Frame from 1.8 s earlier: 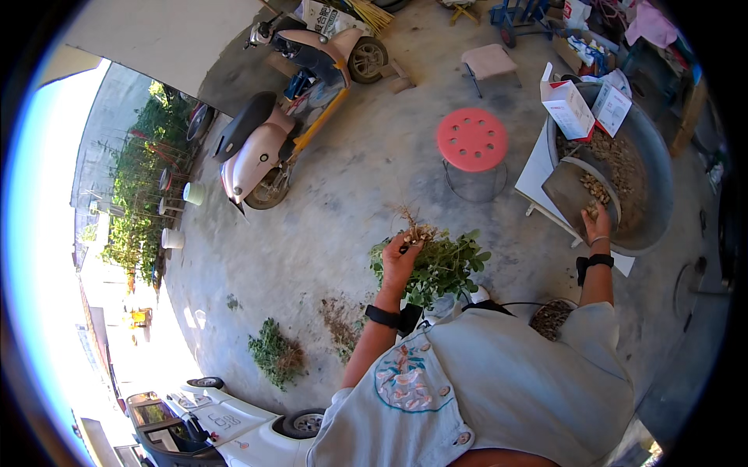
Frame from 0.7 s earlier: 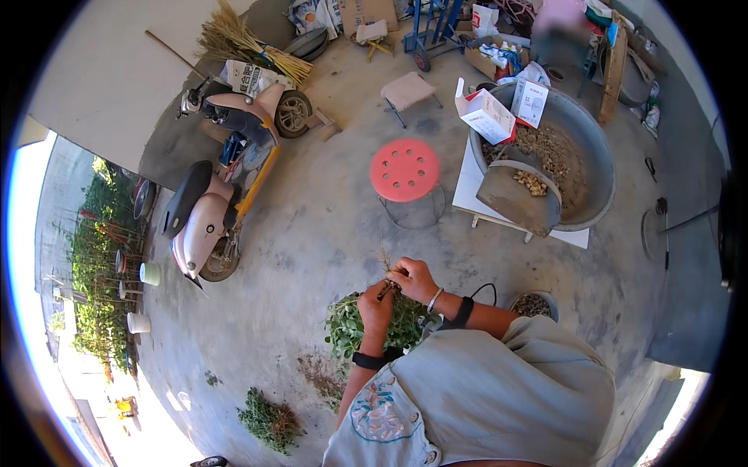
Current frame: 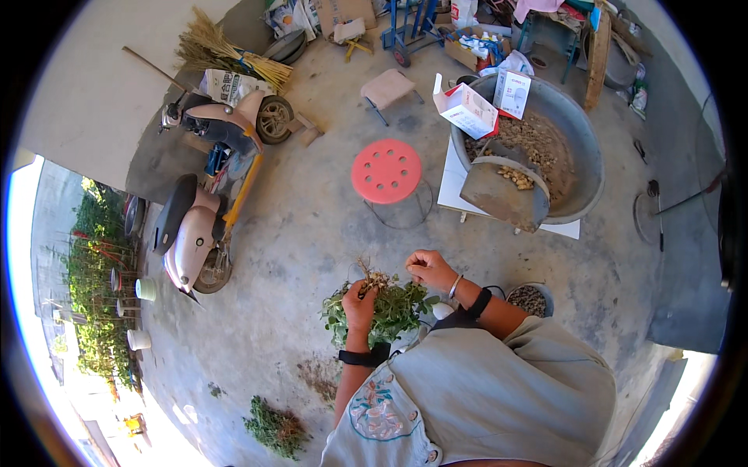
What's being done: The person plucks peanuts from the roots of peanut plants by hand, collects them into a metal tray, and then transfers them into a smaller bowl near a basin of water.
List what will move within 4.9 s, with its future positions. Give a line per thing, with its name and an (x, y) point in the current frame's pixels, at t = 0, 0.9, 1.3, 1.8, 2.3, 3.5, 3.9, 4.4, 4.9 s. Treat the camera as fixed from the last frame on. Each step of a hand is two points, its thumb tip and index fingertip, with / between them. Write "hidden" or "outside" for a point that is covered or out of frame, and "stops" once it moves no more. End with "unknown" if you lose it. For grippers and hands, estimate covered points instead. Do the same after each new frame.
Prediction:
leafy peanut plant: (381, 307) (330, 346) (297, 392) (282, 422) (260, 437) outside (269, 442) stops
left hand: (375, 290)/(372, 284) (315, 368)/(306, 363) (288, 423)/(295, 408) (276, 437)/(275, 429) (258, 438)/(256, 435) outside (275, 449)/(285, 453) (302, 460)/(304, 461) (290, 440)/(290, 441)
right hand: (409, 270)/(408, 272) (316, 352)/(318, 349) (296, 429)/(291, 430) (269, 429)/(262, 428) (247, 434)/(249, 434) (304, 401)/(306, 397) (312, 407)/(314, 404) (321, 394)/(323, 392) (361, 377)/(365, 382)

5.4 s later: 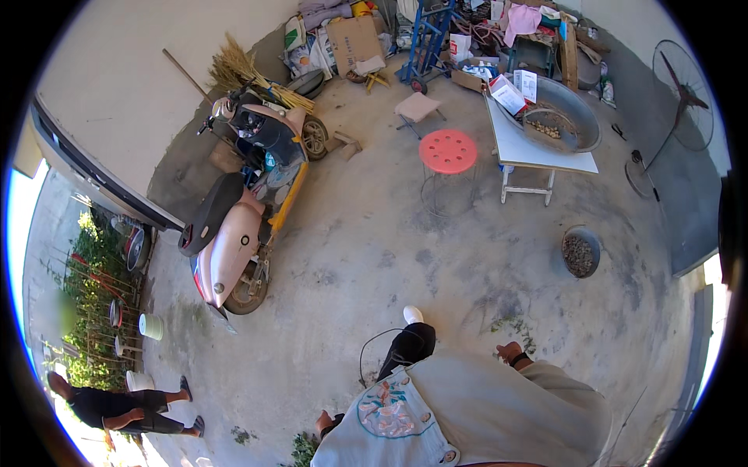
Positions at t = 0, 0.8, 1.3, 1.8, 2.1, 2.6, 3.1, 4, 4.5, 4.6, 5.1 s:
large open light bulb box: (506, 95) (506, 95) (515, 104) (523, 85) (521, 70) (517, 70) (509, 58) (508, 54) (492, 50) (493, 52) (497, 62)
left hand: (326, 411)/(328, 416) (420, 186)/(417, 188) (488, 114)/(481, 121) (502, 97)/(502, 101) (496, 87)/(498, 89) (489, 67)/(492, 70) (477, 48)/(483, 51) (515, 90)/(492, 62) (485, 75)/(485, 74) (486, 76)/(485, 76) (492, 91)/(491, 87)
right hand: (496, 348)/(501, 356) (548, 238)/(547, 243) (567, 194)/(566, 197) (562, 195)/(564, 201) (550, 160)/(551, 164) (533, 110)/(538, 106) (533, 97)/(525, 100) (516, 94)/(517, 91) (506, 81)/(512, 75) (506, 82)/(512, 77) (507, 95)/(515, 94)

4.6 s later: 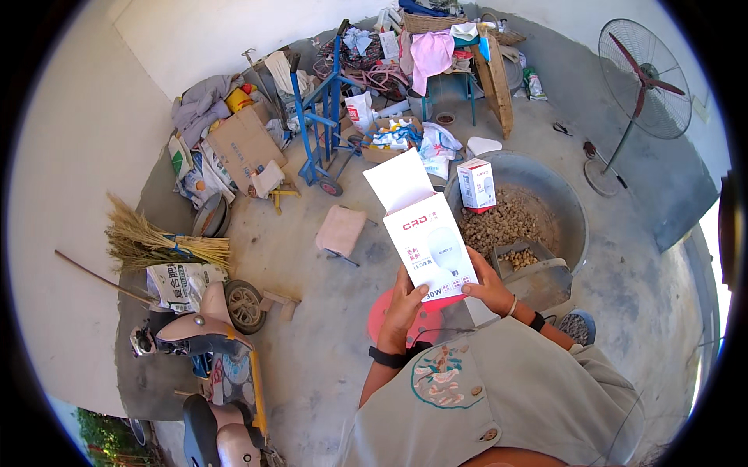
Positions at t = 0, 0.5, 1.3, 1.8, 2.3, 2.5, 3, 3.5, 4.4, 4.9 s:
large open light bulb box: (430, 248) (439, 258) (357, 307) (323, 383) (276, 416) (275, 424) (295, 403) (273, 322) (296, 214) (314, 186)
left hand: (426, 288)/(419, 261) (440, 300)/(432, 273) (331, 368)/(346, 326) (313, 433)/(314, 377) (312, 430)/(291, 401) (318, 431)/(282, 407) (335, 423)/(292, 404) (298, 357)/(262, 331) (284, 209)/(290, 217) (297, 192)/(302, 196)
right hand: (462, 291)/(463, 248) (465, 303)/(470, 268) (503, 286)/(500, 287) (495, 290)/(494, 291) (455, 322)/(456, 322) (418, 355)/(422, 352) (313, 366)/(307, 349) (301, 309)/(299, 308) (314, 224)/(320, 219) (429, 215)/(449, 202)

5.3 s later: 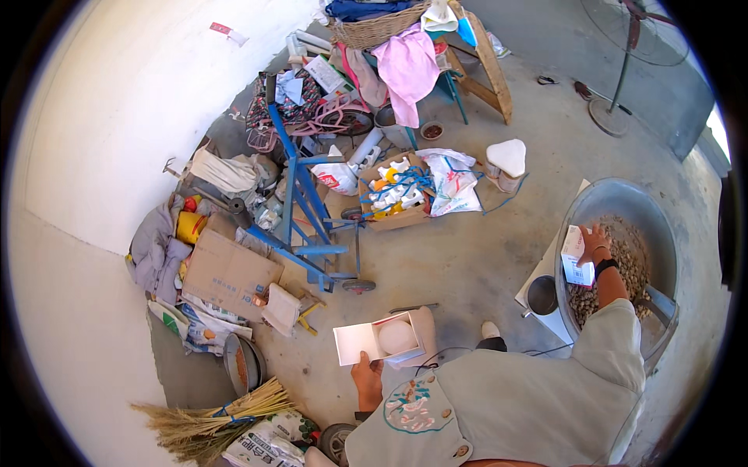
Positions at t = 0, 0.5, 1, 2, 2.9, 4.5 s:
large open light bulb box: (395, 339) (380, 348) (353, 369) outside (239, 407) (246, 332)
small closed light bulb box: (577, 256) (588, 262) (550, 231) (342, 357) (264, 346) (262, 290)
left hand: (360, 354)/(366, 351) (359, 368)/(365, 364) (348, 379)/(353, 375) outside (267, 426)/(271, 423) (257, 357)/(262, 358)
right hand: (581, 270)/(583, 226) (592, 269)/(606, 233) (570, 236)/(591, 199) (359, 342)/(332, 318) (290, 341)/(274, 319) (281, 301)/(280, 285)

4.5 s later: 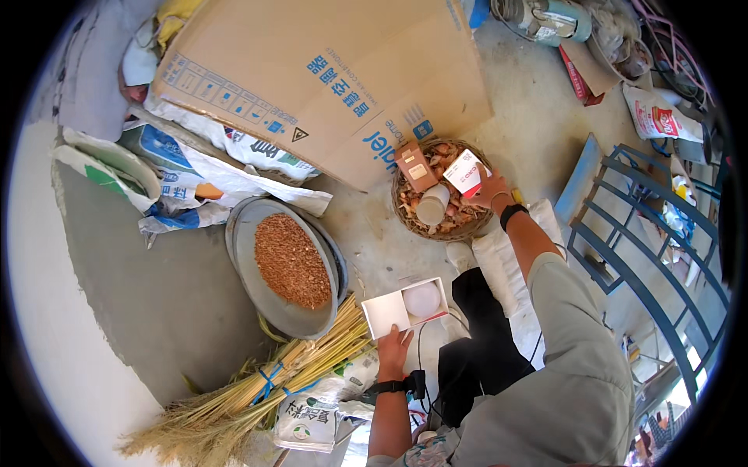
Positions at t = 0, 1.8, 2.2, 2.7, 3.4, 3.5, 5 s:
large open light bulb box: (421, 302) (499, 313) (499, 313) hidden hidden hidden hidden
small closed light bulb box: (466, 174) (482, 207) (482, 207) hidden hidden hidden hidden
left hand: (394, 328)/(398, 323) (402, 305)/(401, 307) (533, 354)/(527, 354) (570, 321)/(567, 314) (596, 387)/(594, 385) (594, 395)/(593, 393) (645, 407)/(647, 400)
right hand: (472, 201)/(479, 163) (465, 395)/(465, 396) (499, 411)/(498, 410) (479, 424)/(479, 422) (508, 455)/(508, 452) (500, 453)/(500, 451) (538, 453)/(538, 451)

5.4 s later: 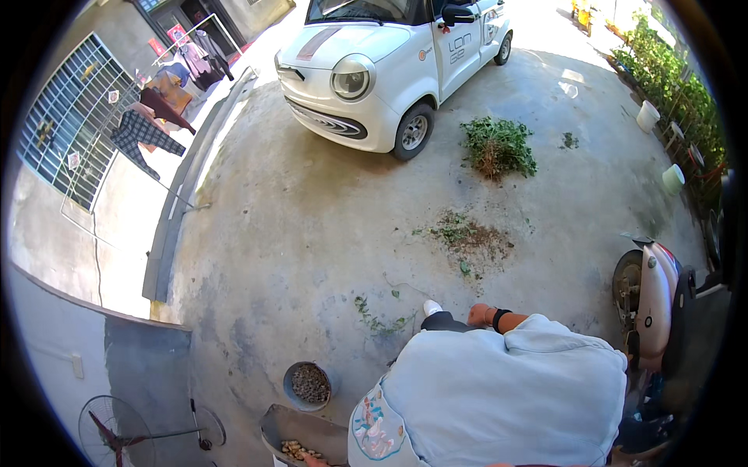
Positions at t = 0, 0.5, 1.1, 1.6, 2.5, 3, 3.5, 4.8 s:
metal scoop tray with handle: (306, 438) (360, 230) (545, 198) (621, 183) (677, 164) (683, 164) (697, 180) (709, 200)
left hand: (303, 444)/(302, 447) (345, 242)/(339, 242) (537, 189)/(534, 189) (591, 153)/(592, 148) (671, 161)/(669, 160) (682, 165)/(679, 166) (695, 180)/(694, 180) (710, 196)/(710, 198)
right hand: (467, 322)/(470, 321) (412, 232)/(412, 236) (519, 236)/(519, 240) (604, 212)/(601, 210) (678, 201)/(674, 200) (675, 248)/(674, 248) (680, 267)/(680, 266) (709, 252)/(709, 252)

